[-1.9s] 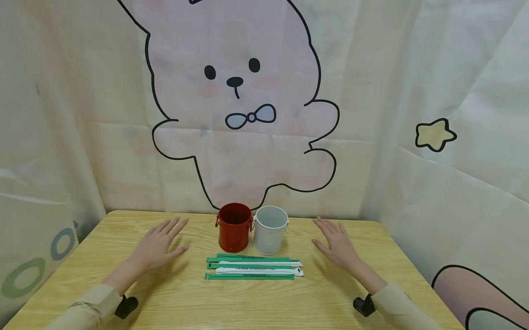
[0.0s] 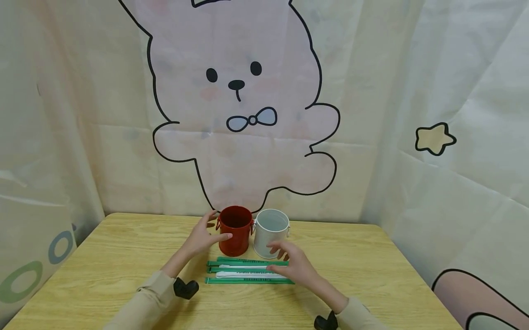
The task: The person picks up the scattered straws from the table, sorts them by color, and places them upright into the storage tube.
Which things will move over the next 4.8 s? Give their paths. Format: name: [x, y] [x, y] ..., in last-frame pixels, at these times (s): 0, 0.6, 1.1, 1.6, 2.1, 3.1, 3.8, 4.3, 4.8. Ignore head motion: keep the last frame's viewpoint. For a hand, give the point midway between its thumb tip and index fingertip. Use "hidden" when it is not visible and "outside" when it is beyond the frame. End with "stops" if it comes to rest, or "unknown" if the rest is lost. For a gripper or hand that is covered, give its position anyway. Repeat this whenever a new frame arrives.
white paper-wrapped straw: [260, 274] [260, 274] [260, 274] [260, 274] [260, 273] [261, 263] [258, 237] [258, 221] [259, 200]
right hand: [270, 259] [264, 272] [262, 275] [262, 276] [263, 279] [266, 268] [262, 243] [262, 225] [262, 203]

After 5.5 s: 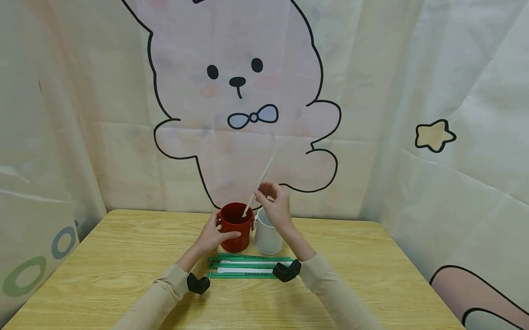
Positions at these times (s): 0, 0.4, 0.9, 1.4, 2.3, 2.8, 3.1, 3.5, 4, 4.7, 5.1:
white paper-wrapped straw: [260, 183] [253, 197] [254, 200] [248, 202] [243, 200] stops
right hand: [259, 190] [254, 197] [256, 204] [255, 205] [257, 218] [261, 234] [262, 245] [262, 256] [263, 267] [262, 272] [259, 273]

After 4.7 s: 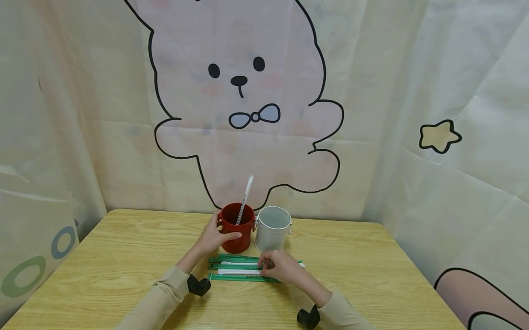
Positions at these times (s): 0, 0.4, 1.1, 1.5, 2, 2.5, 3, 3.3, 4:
white paper-wrapped straw: [260, 272] [260, 272] [259, 272] [263, 262] [261, 248] [257, 232] [254, 217] [252, 209] [250, 195]
right hand: [262, 273] [260, 275] [263, 275] [265, 266] [263, 252] [258, 235] [256, 219] [254, 210] [255, 194]

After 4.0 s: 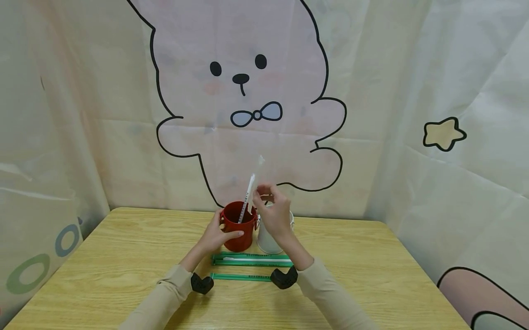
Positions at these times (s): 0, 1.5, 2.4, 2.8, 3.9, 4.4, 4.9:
right hand: [257, 192] [252, 209] [255, 230] [256, 247] [262, 263] stops

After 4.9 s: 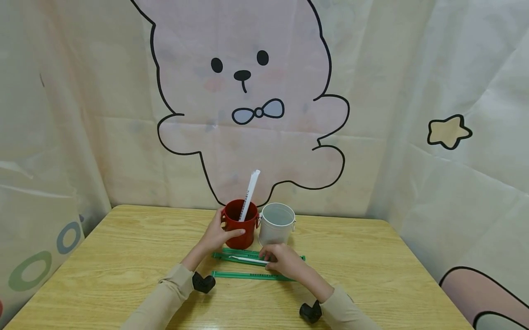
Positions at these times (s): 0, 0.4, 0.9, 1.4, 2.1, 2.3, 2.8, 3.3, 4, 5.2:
white paper-wrapped straw: [268, 262] [269, 262] [268, 260] [267, 254] [264, 230] [262, 222] [258, 206] [257, 190] [250, 190] [250, 197]
right hand: [266, 265] [265, 264] [266, 263] [264, 257] [264, 232] [261, 223] [258, 206] [259, 191] [253, 189] [249, 204]

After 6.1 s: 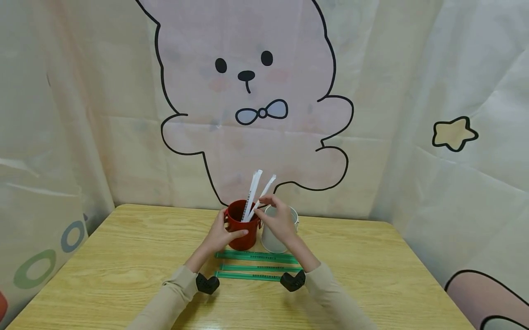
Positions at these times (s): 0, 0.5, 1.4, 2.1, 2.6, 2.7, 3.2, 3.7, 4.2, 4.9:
left hand: [243, 219] [242, 219] [238, 229] [239, 244] [261, 260] [263, 264] [267, 274] [269, 278] [269, 281] [269, 285]
right hand: [261, 206] [273, 211] [290, 217] [289, 220] stops

